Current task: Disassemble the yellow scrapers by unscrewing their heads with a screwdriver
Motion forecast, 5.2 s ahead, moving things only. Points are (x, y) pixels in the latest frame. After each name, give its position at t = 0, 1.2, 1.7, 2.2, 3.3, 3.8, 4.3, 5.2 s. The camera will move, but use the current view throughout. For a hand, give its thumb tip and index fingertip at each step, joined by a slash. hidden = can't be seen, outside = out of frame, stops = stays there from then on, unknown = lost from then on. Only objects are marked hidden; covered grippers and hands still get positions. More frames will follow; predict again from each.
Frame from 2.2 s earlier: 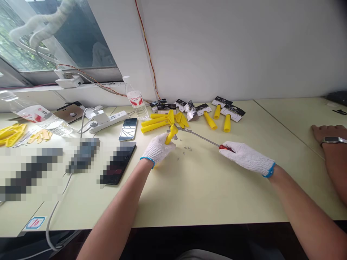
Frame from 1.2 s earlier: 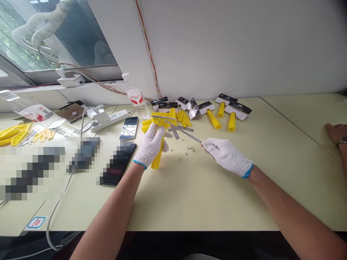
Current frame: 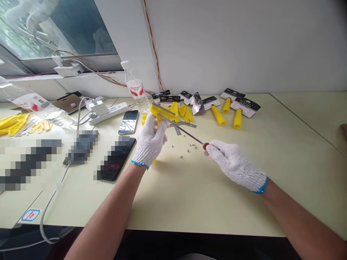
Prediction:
yellow scraper with metal blade: (157, 129) (158, 150) (159, 134) (159, 130) (160, 127) (161, 128) stops
red-handled screwdriver: (203, 144) (211, 136) (205, 144) (205, 145) (203, 146) (205, 147) (207, 149) (205, 147)
left hand: (166, 120)/(164, 121) (167, 126)/(162, 134) (165, 123)/(164, 124) (166, 125)/(164, 127) (163, 127)/(160, 132) (165, 128)/(163, 132) (165, 127)/(165, 130) (166, 129)/(162, 134)
right hand: (207, 146)/(207, 157) (212, 139)/(214, 148) (209, 144)/(210, 156) (207, 147)/(213, 160) (208, 145)/(208, 156) (209, 144)/(212, 160) (208, 145)/(210, 163) (205, 148)/(215, 157)

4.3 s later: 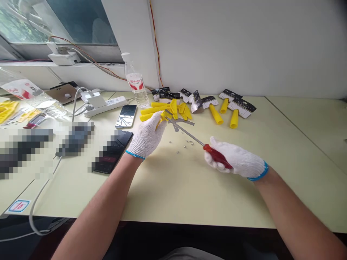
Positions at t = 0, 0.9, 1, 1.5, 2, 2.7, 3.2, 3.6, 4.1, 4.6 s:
right hand: (204, 142)/(206, 159) (202, 144)/(211, 154) (203, 143)/(212, 155) (202, 148)/(213, 152) (203, 147)/(210, 156) (203, 146)/(213, 154) (205, 145)/(214, 156) (204, 146)/(213, 158) (208, 142)/(216, 157) (207, 143)/(217, 155)

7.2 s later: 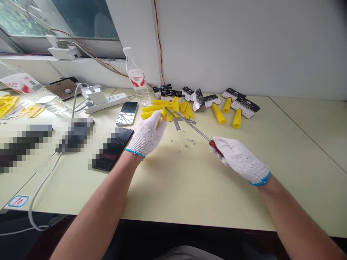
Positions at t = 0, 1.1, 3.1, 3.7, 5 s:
red-handled screwdriver: (209, 140) (205, 146) (208, 143) stops
right hand: (215, 143)/(221, 154) (206, 147)/(212, 159) (206, 146)/(216, 154) (208, 145)/(217, 158) (209, 141)/(213, 156)

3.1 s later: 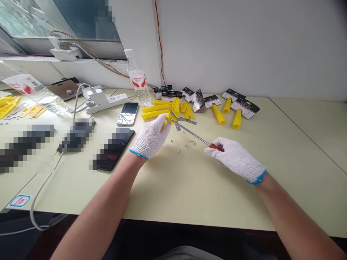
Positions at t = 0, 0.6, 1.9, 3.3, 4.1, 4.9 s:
yellow scraper with metal blade: hidden (165, 126) (165, 124) (162, 129) (162, 138) (161, 147)
red-handled screwdriver: (208, 144) (208, 147) (208, 145) (221, 136) stops
right hand: (206, 147)/(216, 155) (208, 145)/(217, 158) (209, 141)/(213, 156) (221, 139)/(227, 142) (177, 124)/(177, 125) (179, 129)/(177, 130)

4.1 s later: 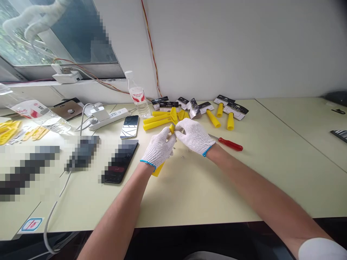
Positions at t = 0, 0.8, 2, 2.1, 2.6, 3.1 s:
yellow scraper with metal blade: (165, 146) (166, 155) (161, 147) (162, 145) (163, 149) (158, 141)
left hand: (175, 137)/(174, 139) (181, 141)/(181, 144) (171, 132)/(172, 135) (171, 130)/(172, 132) (174, 135)/(173, 141) (170, 132)/(165, 139)
right hand: (178, 132)/(178, 133) (180, 136)/(178, 138) (188, 132)/(188, 134) (189, 139)/(189, 140) (186, 134)/(191, 139) (215, 142)/(226, 143)

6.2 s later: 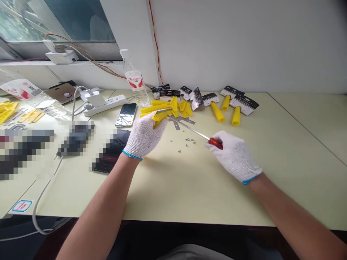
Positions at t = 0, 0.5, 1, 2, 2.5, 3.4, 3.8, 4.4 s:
red-handled screwdriver: (207, 139) (209, 140) (207, 147) stops
left hand: (168, 122)/(164, 126) (169, 119)/(172, 118) (171, 120)/(173, 115) (169, 121)/(173, 118) (172, 120)/(169, 122) unknown
right hand: (207, 145)/(213, 148) (206, 145)/(214, 151) (208, 142)/(210, 159) (206, 145)/(215, 156) (210, 139)/(212, 157) (210, 139)/(216, 155) (211, 138)/(216, 154) (208, 144)/(213, 158)

